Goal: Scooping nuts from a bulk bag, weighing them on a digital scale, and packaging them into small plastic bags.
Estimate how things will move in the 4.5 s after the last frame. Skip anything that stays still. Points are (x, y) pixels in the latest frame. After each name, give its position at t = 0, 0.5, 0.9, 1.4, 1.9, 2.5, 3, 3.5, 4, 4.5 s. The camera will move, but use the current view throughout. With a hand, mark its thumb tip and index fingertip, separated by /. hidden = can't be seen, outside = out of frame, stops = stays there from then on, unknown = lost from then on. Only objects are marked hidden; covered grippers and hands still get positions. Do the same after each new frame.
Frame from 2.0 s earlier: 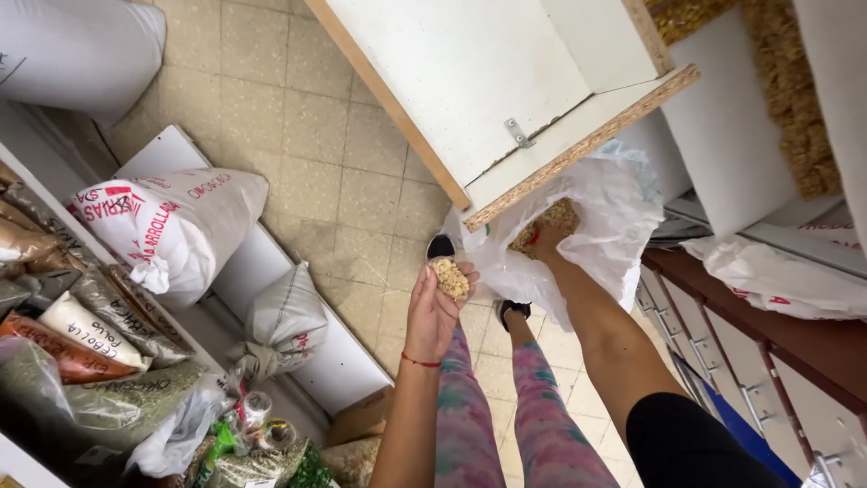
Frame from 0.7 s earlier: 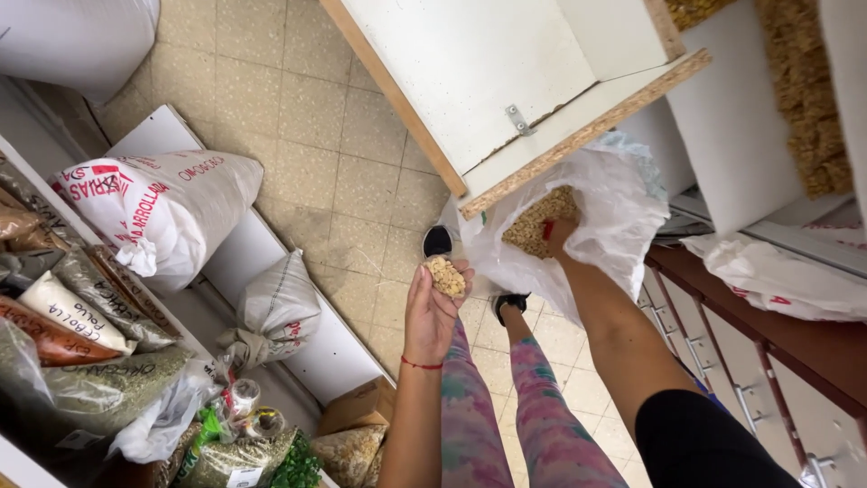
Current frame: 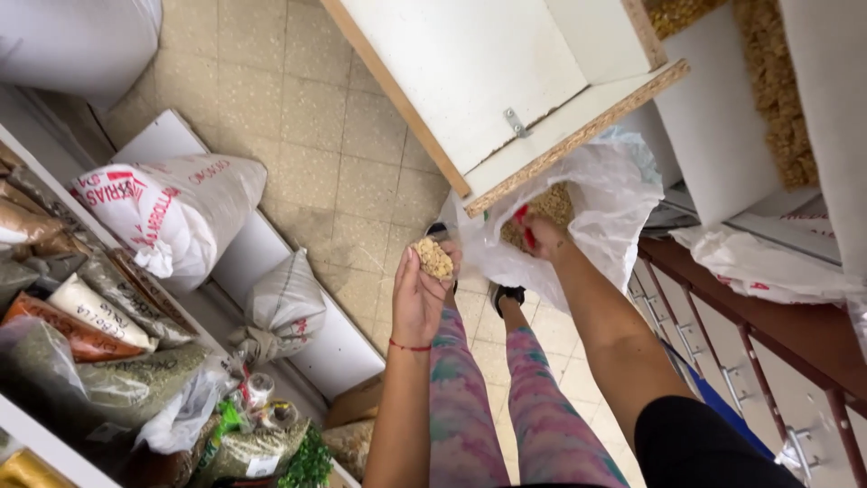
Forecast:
red plastic scoop: (526, 225) (531, 229) (513, 228) (539, 232) (588, 267) (577, 287) (557, 331) (630, 339) (522, 232) (530, 234)
small clear bag of peanuts: (435, 258) (443, 262) (436, 258) (452, 267) (459, 262) (483, 266) (517, 272) (511, 256) (449, 254) (444, 251)
left hand: (410, 247)/(427, 237) (421, 254)/(437, 245) (412, 252)/(429, 241) (429, 260)/(446, 248) (440, 249)/(456, 243) (467, 250)/(480, 247) (492, 254)/(513, 241) (487, 263)/(490, 236) (426, 258)/(431, 232) (423, 252)/(434, 229)
right hand: (523, 216)/(520, 222) (532, 233)/(536, 237) (507, 226)/(504, 230) (557, 251)/(560, 237) (609, 286)/(617, 275) (610, 305)/(612, 288) (578, 338)/(582, 324) (696, 357)/(696, 354) (548, 240)/(546, 239) (543, 241)/(547, 241)

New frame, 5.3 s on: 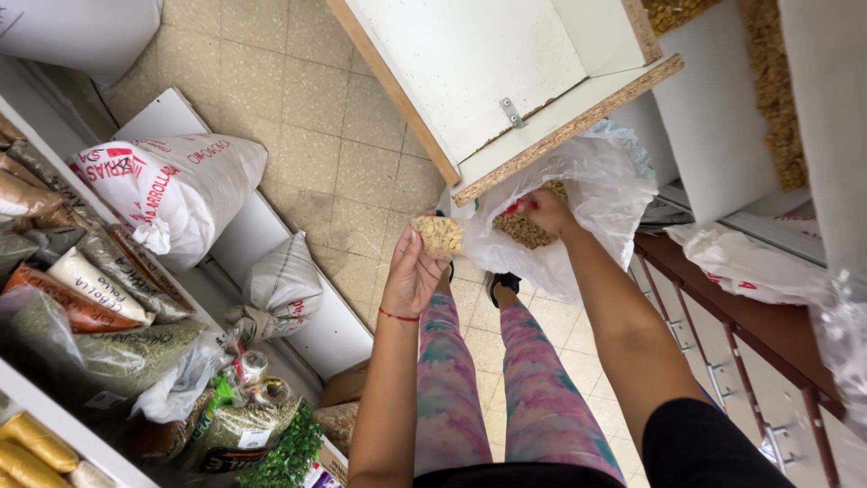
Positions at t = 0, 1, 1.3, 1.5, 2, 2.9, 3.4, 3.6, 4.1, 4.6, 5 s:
red plastic scoop: (516, 207) (600, 287) (563, 325) (588, 359) outside outside outside outside outside outside outside
small clear bag of peanuts: (439, 233) (477, 258) (498, 276) (513, 302) outside outside outside outside outside outside outside
left hand: (416, 234)/(429, 213) (453, 255)/(459, 235) (483, 273)/(486, 246) (508, 311)/(506, 274) outside/(612, 441) outside outside outside outside outside outside
right hand: (517, 209)/(519, 197) (632, 309)/(635, 290) (601, 337)/(598, 318) (628, 376)/(624, 354) outside outside outside outside outside outside outside

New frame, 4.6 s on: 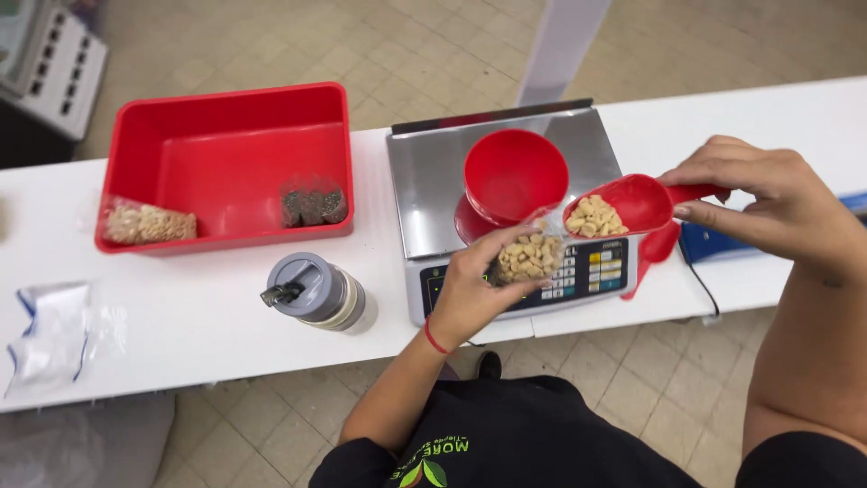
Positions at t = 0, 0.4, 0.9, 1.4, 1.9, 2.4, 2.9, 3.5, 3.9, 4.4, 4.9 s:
red plastic scoop: (634, 206) (655, 179) (652, 187) (654, 184) (658, 195) (630, 176) (615, 172) (620, 174) (648, 161) (663, 170) (655, 216)
small clear bag of peanuts: (528, 256) (520, 162) (538, 166) (544, 194) (547, 189) (552, 194) (551, 190) (550, 191) (541, 202) stops
left hand: (545, 287)/(532, 231) (538, 194)/(518, 144) (541, 193)/(540, 116) (553, 226)/(541, 131) (520, 218)/(501, 188) (537, 192)/(542, 200) (538, 194)/(546, 198) (536, 198)/(529, 185) (503, 205)/(495, 190) (509, 214)/(498, 192) (559, 225)/(545, 175)
right hand: (678, 217)/(657, 184) (691, 195)/(681, 168) (687, 205)/(679, 179) (687, 203)/(683, 175) (692, 215)/(697, 182) (672, 189)/(671, 152) (653, 178)/(662, 150) (662, 179)/(668, 153) (680, 181)/(691, 147) (699, 190)/(706, 159) (687, 235)/(692, 210)

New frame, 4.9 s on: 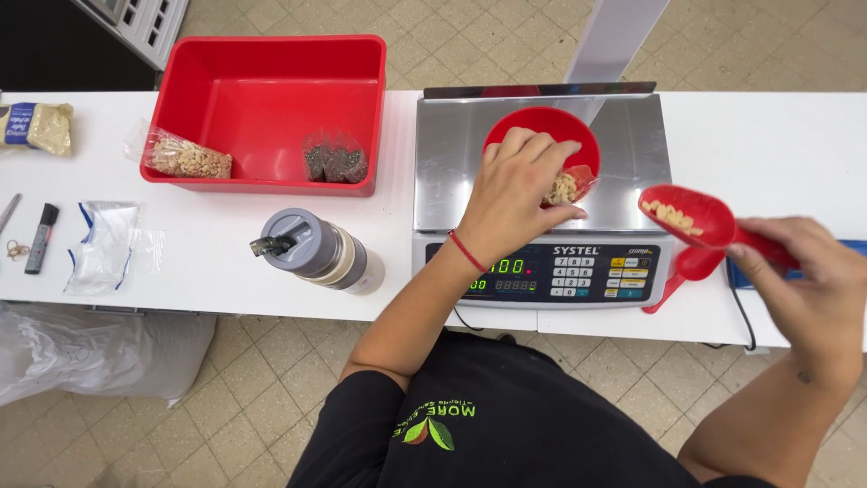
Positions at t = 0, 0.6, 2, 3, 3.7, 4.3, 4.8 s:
red plastic scoop: (698, 221) (651, 261) (273, 321) (272, 241) (213, 237) stops
small clear bag of peanuts: (566, 186) (519, 253) (225, 150) (179, 145) stops
small clear plastic bag: (149, 251) (149, 251) (149, 251) (172, 249) (134, 319) (156, 288) (124, 279)
left hand: (583, 214)/(577, 156) (501, 231)/(493, 214) (211, 137)/(208, 144) (176, 281)/(172, 249) (130, 303)/(137, 294) (111, 272)/(113, 288) (78, 257)/(77, 268)
right hand: (732, 249)/(745, 221) (694, 286)/(681, 243) (295, 331)/(291, 310) (278, 260)/(286, 248) (132, 312)/(136, 305) (176, 288)/(188, 284) (160, 273)/(166, 290)

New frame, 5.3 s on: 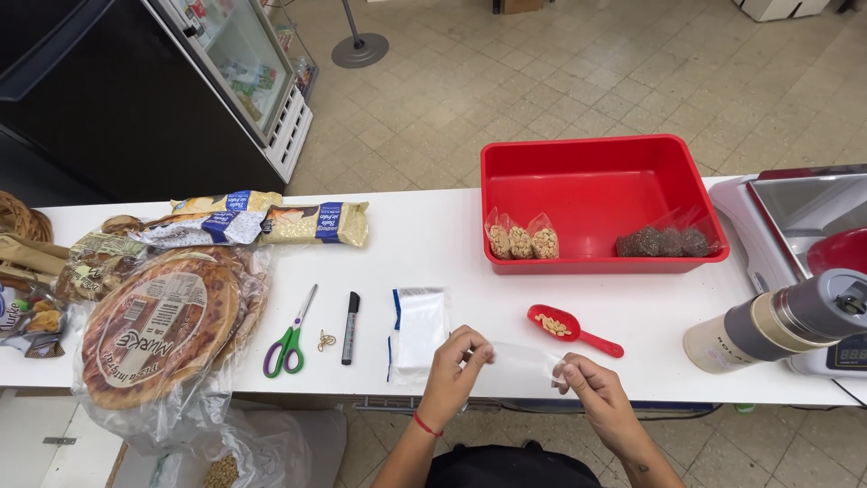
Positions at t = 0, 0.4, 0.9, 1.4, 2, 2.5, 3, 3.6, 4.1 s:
small clear plastic bag: (523, 366) (525, 394) (515, 399) (526, 418) (544, 420) (557, 438) (577, 446) (585, 468) (613, 475)
left hand: (490, 349)/(492, 352) (527, 387)/(520, 392) (510, 397)/(523, 392) (515, 412)/(515, 417) (520, 411)/(526, 415) (530, 422)/(536, 426) (538, 437)/(542, 456) (552, 438)/(550, 461) (591, 459)/(586, 411)
right hand: (565, 369)/(560, 393) (528, 387)/(537, 403) (520, 398)/(519, 403) (522, 427)/(527, 436) (562, 426)/(567, 430) (574, 439)/(577, 444) (615, 451)/(621, 477) (622, 463)/(609, 475) (610, 454)/(582, 427)

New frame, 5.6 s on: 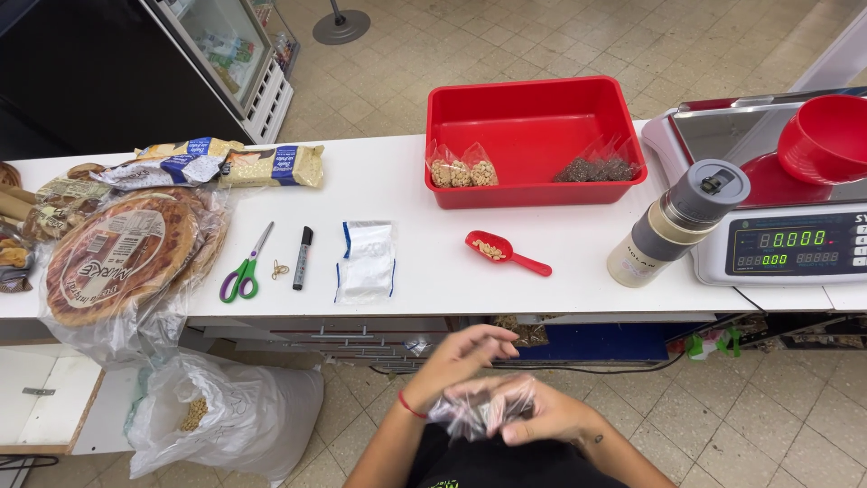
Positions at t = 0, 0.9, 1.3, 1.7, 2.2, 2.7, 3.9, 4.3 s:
red plastic scoop: (500, 249) (500, 249) (503, 252) (481, 241) (375, 242) (226, 349) (207, 404) hidden
small clear plastic bag: (481, 408) (488, 333) (430, 286) (401, 257) (347, 287) (241, 384) outside (110, 487)
left hand: (499, 351)/(517, 342) (474, 335)/(471, 334) (429, 296)/(425, 292) (401, 266)/(399, 263) (359, 287)/(359, 285) (270, 370)/(239, 352) (115, 487)/outside (127, 475)/(98, 478)
right hand: (503, 439)/(462, 410) (516, 329)/(517, 322) (527, 274)/(533, 251) (503, 255)/(501, 240) (404, 233)/(390, 217) (232, 315)/(223, 323) (227, 394)/(230, 392) (286, 397)/(291, 393)

